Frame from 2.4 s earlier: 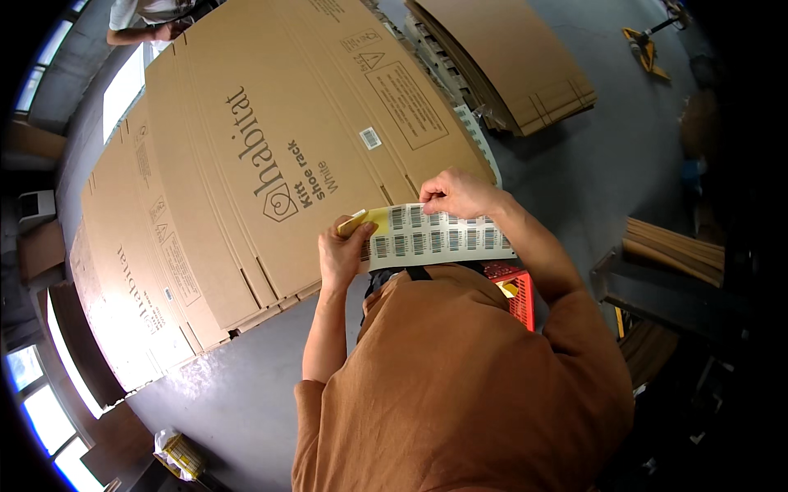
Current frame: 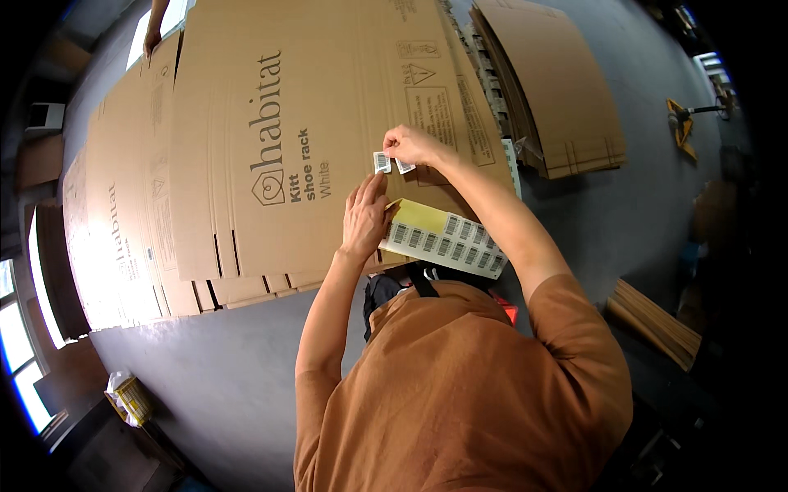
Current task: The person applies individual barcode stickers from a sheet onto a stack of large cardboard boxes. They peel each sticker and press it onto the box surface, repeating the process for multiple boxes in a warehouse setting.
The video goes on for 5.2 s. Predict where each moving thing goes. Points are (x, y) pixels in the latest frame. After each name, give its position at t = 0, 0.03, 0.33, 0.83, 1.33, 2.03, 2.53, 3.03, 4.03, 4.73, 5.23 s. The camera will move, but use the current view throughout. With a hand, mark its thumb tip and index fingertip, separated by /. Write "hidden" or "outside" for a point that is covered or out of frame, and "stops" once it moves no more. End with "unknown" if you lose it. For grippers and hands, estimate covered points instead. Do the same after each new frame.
barcode sticker sheet with yellow backing: (443, 239) (443, 238) (437, 231) (408, 277) (392, 281) (376, 285) (394, 279) (403, 272) (426, 200) (412, 236) (392, 275)
white barcode sticker: (405, 165) (406, 164) (385, 184) (344, 223) (334, 226) (333, 228) (333, 228) hidden hidden hidden hidden
white barcode sticker: hidden hidden hidden hidden hidden hidden (401, 271) (408, 217) (416, 136) stops
left hand: (396, 207)/(386, 204) (397, 206)/(386, 202) (399, 198)/(393, 179) (351, 270)/(349, 267) (342, 259)/(338, 251) (318, 271)/(323, 265) (321, 255)/(297, 232) (387, 240)/(384, 243) (422, 173)/(417, 147) (405, 206)/(402, 206) (381, 254)/(372, 258)
right hand: (387, 153)/(388, 153) (388, 153)/(388, 153) (385, 142)/(393, 129) (367, 215)/(369, 212) (354, 218)/(356, 216) (375, 258)/(372, 228) (411, 268)/(413, 258) (413, 249)/(413, 240) (415, 128)/(416, 129) (424, 200)/(419, 189) (428, 209)/(428, 207)

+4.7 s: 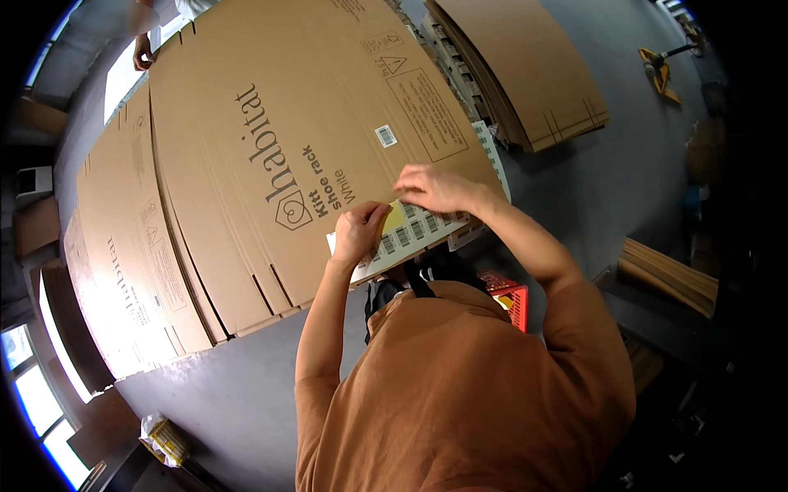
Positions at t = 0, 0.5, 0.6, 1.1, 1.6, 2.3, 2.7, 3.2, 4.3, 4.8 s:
barcode sticker sheet with yellow backing: (399, 236) (388, 278) (387, 278) (385, 277) (376, 270) (396, 257) (408, 246) (415, 234) (393, 225) (398, 224)
white barcode sticker: hidden (399, 216) (384, 225) (374, 224) (374, 229) (374, 229) hidden hidden hidden hidden
white barcode sticker: hidden hidden hidden hidden hidden hidden hidden hidden (414, 155) (407, 177)
left hand: (387, 208)/(384, 209) (373, 259)/(366, 264) (376, 260)/(365, 258) (385, 250)/(366, 225) (363, 261)/(351, 254) (407, 230)/(398, 228) (413, 216)/(404, 217) (397, 203)/(395, 218) (402, 193)/(394, 177) (411, 188)/(397, 161)
right hand: (404, 199)/(398, 189) (407, 207)/(408, 205) (392, 215)/(396, 215) (377, 218)/(387, 216) (418, 253)/(415, 240) (432, 218)/(429, 214) (436, 203)/(432, 199) (425, 188)/(423, 176) (396, 144)/(399, 143) (396, 144)/(402, 135)

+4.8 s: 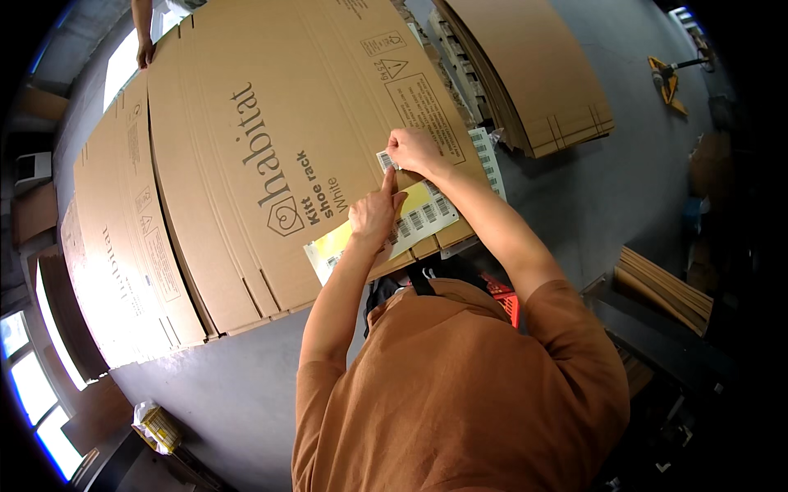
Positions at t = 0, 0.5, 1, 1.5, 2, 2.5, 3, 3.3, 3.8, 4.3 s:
barcode sticker sheet with yellow backing: (388, 230) (370, 281) (362, 290) (362, 287) (364, 287) (375, 290) (393, 269) (382, 252) (385, 238) (384, 241)
white barcode sticker: (385, 160) (159, 291) stops
white barcode sticker: (398, 185) (388, 212) (368, 232) (367, 233) (367, 235) (367, 235) hidden hidden hidden hidden
left hand: (402, 194)/(389, 165) (371, 261)/(369, 254) (367, 267)/(362, 245) (375, 260)/(360, 233) (366, 269)/(359, 269) (385, 259)/(380, 257) (389, 228)/(382, 230) (408, 219)/(395, 214) (412, 192)/(395, 162) (383, 197)/(378, 187)
right hand: (388, 148)/(395, 138) (404, 205)/(402, 197) (381, 222)/(379, 219) (381, 227)/(381, 213) (403, 254)/(401, 233) (410, 253)/(409, 245) (416, 227)/(420, 222) (391, 143)/(392, 143) (379, 148)/(382, 147) (392, 163)/(395, 133)

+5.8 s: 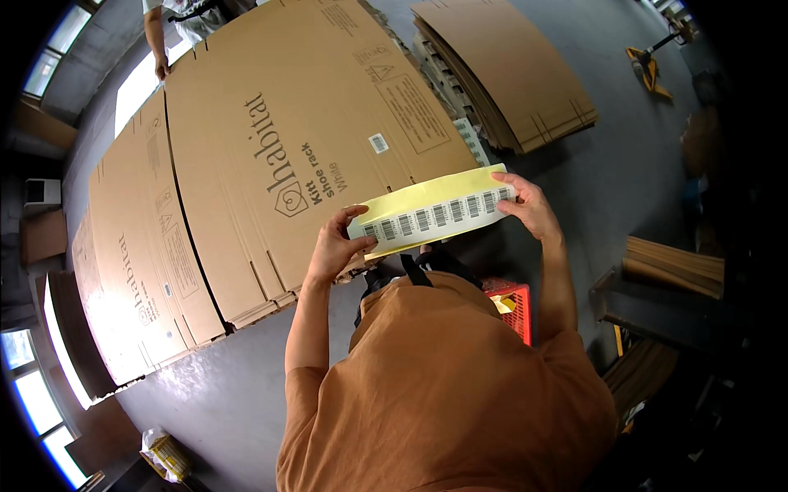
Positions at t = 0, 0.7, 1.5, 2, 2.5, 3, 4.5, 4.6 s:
barcode sticker sheet with yellow backing: (431, 212) (420, 253) (403, 268) (400, 265) (410, 265) (413, 248) (438, 222) (438, 223)
white barcode sticker: hidden hidden (365, 215) (364, 215) (305, 236) hidden hidden hidden
white barcode sticker: hidden hidden hidden hidden (401, 242) (393, 226) (384, 152) (384, 154)
left hand: (374, 239)/(367, 210) (385, 220)/(378, 230) (383, 254)/(376, 249) (371, 242)/(367, 240) (382, 235)/(380, 232) (379, 218)/(375, 224) (400, 190)/(392, 173) (399, 189)/(392, 174)
right hand: (500, 202)/(493, 177) (406, 223)/(405, 204) (373, 211)/(377, 214) (382, 204)/(393, 198) (417, 239)/(419, 231) (406, 215)/(408, 212) (384, 141)/(385, 141) (384, 141)/(385, 141)

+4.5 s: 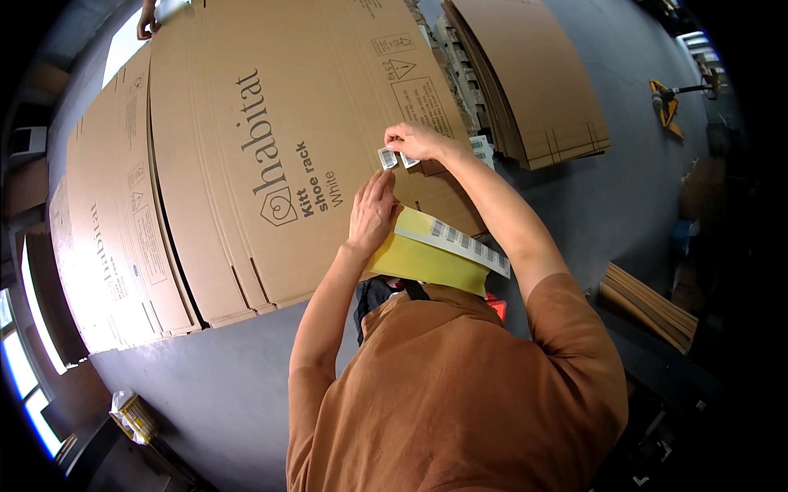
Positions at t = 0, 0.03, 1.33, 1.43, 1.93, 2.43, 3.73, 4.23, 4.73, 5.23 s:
barcode sticker sheet with yellow backing: (433, 250) (433, 250) (395, 286) (392, 285) (396, 278) (411, 279) (413, 229) (409, 233) (376, 289) (373, 285)
white barcode sticker: (410, 159) (410, 160) (360, 235) (361, 233) (358, 236) (358, 236) hidden hidden hidden hidden
white barcode sticker: hidden hidden hidden hidden hidden hidden (408, 156) (386, 191) (364, 229) (361, 231)
left hand: (399, 206)/(394, 187) (399, 205)/(394, 188) (370, 268)/(365, 262) (368, 265)/(363, 255) (346, 250)/(345, 251) (382, 257)/(372, 243) (387, 196)/(381, 168) (396, 194)/(392, 165) (358, 265)/(357, 260) (357, 254)/(354, 233)
right hand: (390, 146)/(391, 146) (391, 146)/(391, 146) (370, 226)/(379, 217) (370, 224)/(379, 216) (401, 248)/(402, 232) (419, 253)/(422, 247) (387, 142)/(389, 143) (383, 143)/(392, 133) (377, 221)/(383, 209) (368, 224)/(377, 215)

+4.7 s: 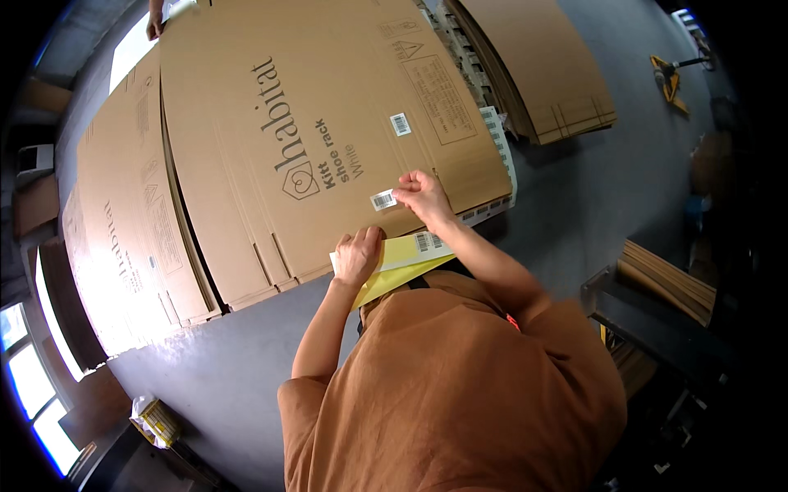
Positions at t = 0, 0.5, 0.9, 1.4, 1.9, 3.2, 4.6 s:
barcode sticker sheet with yellow backing: (398, 260) (394, 257) (392, 257) (393, 237) (402, 227) (390, 231) (359, 258)
white barcode sticker: hidden hidden hidden (408, 210) (410, 190) (399, 132) (399, 132)
white barcode sticker: hidden hidden hidden hidden hidden (410, 122) (378, 207)
left hand: (379, 236)/(377, 232) (377, 227)/(373, 206) (368, 227)/(357, 235) (392, 199)/(389, 196) (389, 181)/(384, 181) (416, 193)/(408, 165) (361, 219)/(356, 211)
right hand: (395, 191)/(400, 180) (386, 196)/(395, 187) (416, 226)/(416, 213) (422, 207)/(422, 198) (422, 178)/(422, 175) (409, 118)/(416, 105) (418, 239)/(418, 223)

